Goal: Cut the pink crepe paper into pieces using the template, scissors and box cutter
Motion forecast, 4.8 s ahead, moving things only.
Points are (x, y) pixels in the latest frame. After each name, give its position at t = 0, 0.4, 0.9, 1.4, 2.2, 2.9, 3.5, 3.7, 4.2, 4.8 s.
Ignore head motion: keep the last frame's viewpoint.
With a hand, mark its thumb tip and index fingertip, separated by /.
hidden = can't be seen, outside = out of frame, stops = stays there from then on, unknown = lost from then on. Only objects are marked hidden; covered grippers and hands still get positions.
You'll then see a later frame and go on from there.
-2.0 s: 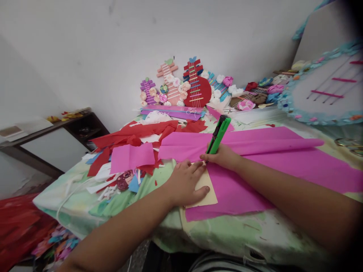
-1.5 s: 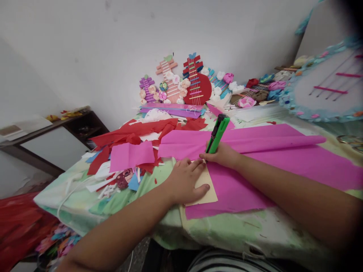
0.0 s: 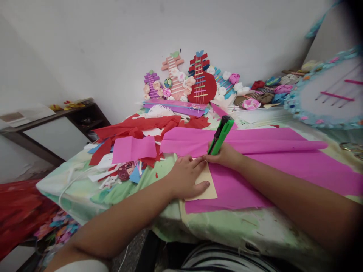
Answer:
green and black box cutter: (221, 135) (221, 137) (221, 134) (220, 140) (220, 136) (219, 138) (218, 127) (219, 135) (228, 135) (232, 138)
left hand: (209, 183)/(206, 163) (209, 183)/(206, 163) (209, 183)/(206, 162) (209, 184)/(206, 163) (209, 184)/(207, 162) (209, 184)/(206, 164) (209, 184)/(206, 162) (208, 185)/(206, 162) (206, 187)/(206, 168) (205, 194)/(207, 176)

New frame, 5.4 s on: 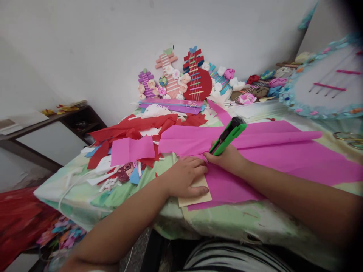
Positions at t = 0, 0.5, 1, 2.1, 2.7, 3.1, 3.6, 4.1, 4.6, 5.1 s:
green and black box cutter: (227, 137) (229, 135) (226, 136) (226, 135) (226, 133) (219, 136) (222, 135) (214, 141) (218, 140) (218, 139)
right hand: (205, 154)/(215, 154) (204, 154)/(215, 154) (204, 156)/(214, 156) (204, 156)/(214, 158) (204, 157)/(214, 159) (204, 160)/(212, 161) (205, 157)/(213, 160) (203, 164)/(212, 165) stops

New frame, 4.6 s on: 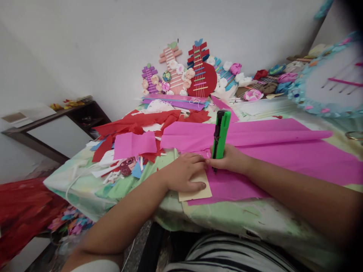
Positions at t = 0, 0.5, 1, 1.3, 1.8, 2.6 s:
green and black box cutter: (221, 136) (221, 136) (216, 142) (220, 142) (218, 143) (215, 146)
right hand: (206, 162)/(213, 162) (206, 162)/(213, 162) (207, 168)/(215, 167) (209, 169)/(214, 166) (208, 171)/(214, 169) (209, 176)/(210, 172)

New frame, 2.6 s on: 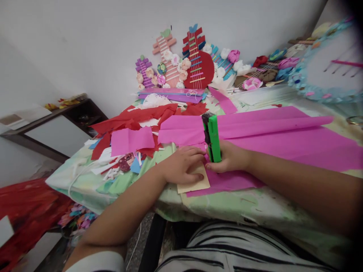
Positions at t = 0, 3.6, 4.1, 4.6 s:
green and black box cutter: (212, 138) (228, 122) (285, 143) (259, 130)
pale yellow square template: (195, 172) (194, 186) stops
left hand: (201, 178)/(209, 162) (238, 141)/(234, 129) (283, 175)/(287, 150) (271, 160)/(260, 126)

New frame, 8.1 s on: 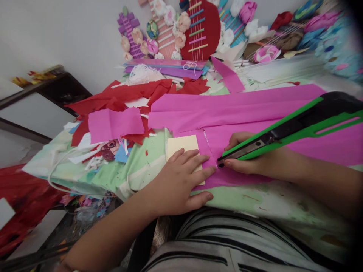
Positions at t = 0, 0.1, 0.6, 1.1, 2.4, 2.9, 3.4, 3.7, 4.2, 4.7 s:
green and black box cutter: (292, 131) (292, 131) (291, 131) (289, 128) (277, 134) (306, 104) (248, 132) (236, 135) (242, 134) (241, 134)
pale yellow square template: (185, 155) (185, 155) (185, 155) (185, 156) (184, 156) (184, 156) (183, 160) (185, 162) (178, 148) (131, 156)
right hand: (226, 165)/(230, 158) (225, 166)/(228, 158) (226, 167)/(229, 159) (227, 166)/(232, 160) (227, 177)/(237, 174) (236, 148)/(242, 149) (226, 125)/(222, 107) (222, 139)/(219, 117) stops

